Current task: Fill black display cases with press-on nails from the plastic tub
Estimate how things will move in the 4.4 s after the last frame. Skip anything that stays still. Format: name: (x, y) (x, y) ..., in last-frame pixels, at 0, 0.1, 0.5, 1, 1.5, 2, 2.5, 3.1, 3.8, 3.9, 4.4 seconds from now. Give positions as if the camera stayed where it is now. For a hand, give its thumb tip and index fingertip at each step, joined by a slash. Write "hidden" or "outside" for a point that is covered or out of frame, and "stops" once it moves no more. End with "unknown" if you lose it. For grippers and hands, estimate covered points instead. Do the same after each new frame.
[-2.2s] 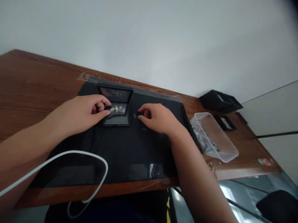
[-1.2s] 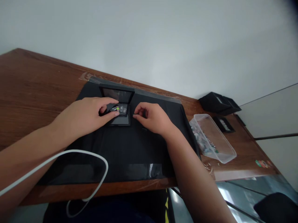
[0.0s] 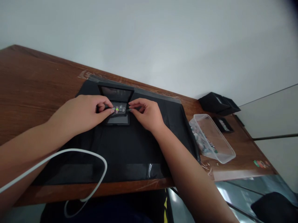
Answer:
green press-on nail: (129, 110) (128, 109) (128, 115) (130, 117) (131, 119) (130, 116) (125, 110) (125, 114) (106, 102) stops
left hand: (112, 109)/(109, 111) (113, 109)/(109, 112) (114, 110)/(109, 112) (113, 108)/(109, 110) (114, 108)/(110, 110) (115, 109)/(110, 110) (124, 111)/(129, 107) (125, 115)/(130, 113) (106, 103)/(104, 99) (108, 105)/(104, 102) (109, 105)/(105, 103)
right hand: (131, 110)/(127, 106) (132, 110)/(126, 107) (130, 109)/(125, 107) (130, 120)/(129, 116) (131, 123)/(130, 120) (131, 117)/(131, 118) (118, 111)/(125, 114) (118, 118)/(123, 114) (134, 101)/(136, 101) (131, 104)/(134, 104) (127, 106)/(128, 107)

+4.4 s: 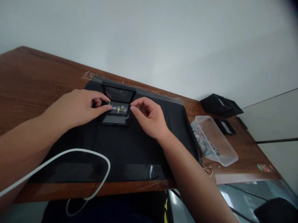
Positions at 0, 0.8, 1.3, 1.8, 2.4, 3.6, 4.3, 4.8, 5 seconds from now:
left hand: (112, 105)/(108, 104) (118, 107)/(113, 109) (117, 106)/(110, 108) unknown
right hand: (129, 106)/(130, 107) (128, 108)/(129, 109) (131, 110)/(129, 108) (131, 112)/(128, 109) (136, 129)/(142, 125) (141, 124)/(151, 128) (133, 122)/(137, 128) (133, 124)/(138, 131) (133, 124)/(138, 131)

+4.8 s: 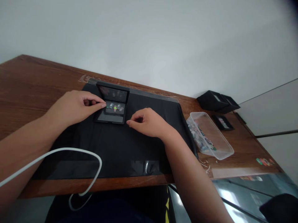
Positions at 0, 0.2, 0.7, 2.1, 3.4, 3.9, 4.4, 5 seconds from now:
dark green press-on nail: hidden hidden hidden hidden (125, 117) (125, 117) (124, 119) (116, 108)
left hand: (104, 105)/(102, 105) (106, 107)/(106, 106) (109, 109)/(106, 108) (105, 103)/(103, 106) (124, 123)/(123, 116) (128, 121)/(125, 116) (129, 121)/(124, 120) (119, 111)/(115, 109)
right hand: (128, 122)/(134, 129) (128, 123)/(133, 129) (127, 123)/(133, 130) (129, 118)/(134, 125) (118, 113)/(129, 125) (120, 114)/(133, 125) (120, 113)/(131, 125) (129, 95)/(132, 116)

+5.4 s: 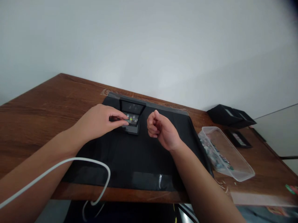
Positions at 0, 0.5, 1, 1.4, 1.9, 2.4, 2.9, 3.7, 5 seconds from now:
dark green press-on nail: (128, 120) (134, 120) (136, 125) (138, 124) (139, 122) (141, 125) (138, 121) hidden (135, 126)
left hand: (126, 122)/(126, 121) (134, 120)/(134, 121) (137, 125)/(137, 127) (137, 126)/(138, 125) (136, 123)/(136, 122) (139, 128)/(137, 127) (137, 122)/(134, 123) (132, 119)/(132, 124) (134, 123)/(136, 129)
right hand: (153, 108)/(152, 124) (140, 121)/(146, 129) (135, 128)/(138, 129) (138, 123)/(140, 128) (136, 125)/(140, 126) (135, 126)/(137, 126) (135, 125)/(133, 120) (130, 123)/(124, 113) (130, 126)/(132, 131)

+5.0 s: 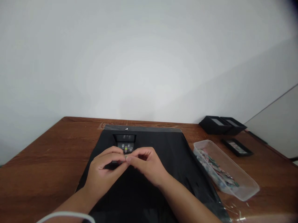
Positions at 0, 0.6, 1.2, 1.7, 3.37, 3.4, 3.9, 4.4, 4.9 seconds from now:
dark green press-on nail: (127, 158) (128, 156) (128, 155) (129, 154) (117, 152) (117, 152) (117, 153) (117, 155) (117, 156)
left hand: (125, 155)/(128, 162) (128, 154)/(128, 157) (127, 153)/(129, 152) (126, 154)/(130, 150) (116, 154)/(113, 146) (116, 154)/(113, 146) unknown
right hand: (120, 161)/(125, 164) (122, 160)/(126, 162) (122, 158)/(129, 160) (128, 147)/(132, 153) (230, 166)/(227, 166) (226, 167)/(222, 165) (199, 165)/(201, 160) (211, 164)/(205, 161) (221, 152)/(226, 150)

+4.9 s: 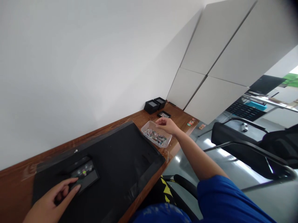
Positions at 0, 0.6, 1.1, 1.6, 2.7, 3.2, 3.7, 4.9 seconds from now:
dark green press-on nail: (79, 181) (81, 181) (78, 173) hidden (72, 182) (72, 182) (72, 182) (77, 179)
decorated green and silver press-on nail: (156, 125) (125, 149) (83, 182) (83, 180) (89, 169) (89, 175) (87, 177) (90, 177)
left hand: (77, 186)/(74, 183) (80, 184)/(76, 185) (79, 184)/(79, 170) (84, 180)/(86, 173) (61, 181)/(60, 178) (67, 182)/(63, 178) (64, 179)/(64, 179) (80, 180)/(81, 178)
right hand: (154, 127)/(156, 124) (123, 147)/(128, 142) (76, 183)/(90, 171) (78, 179)/(88, 167) (96, 168)/(87, 174) (92, 176)/(88, 174) (92, 173)/(87, 177) (94, 172)/(88, 177)

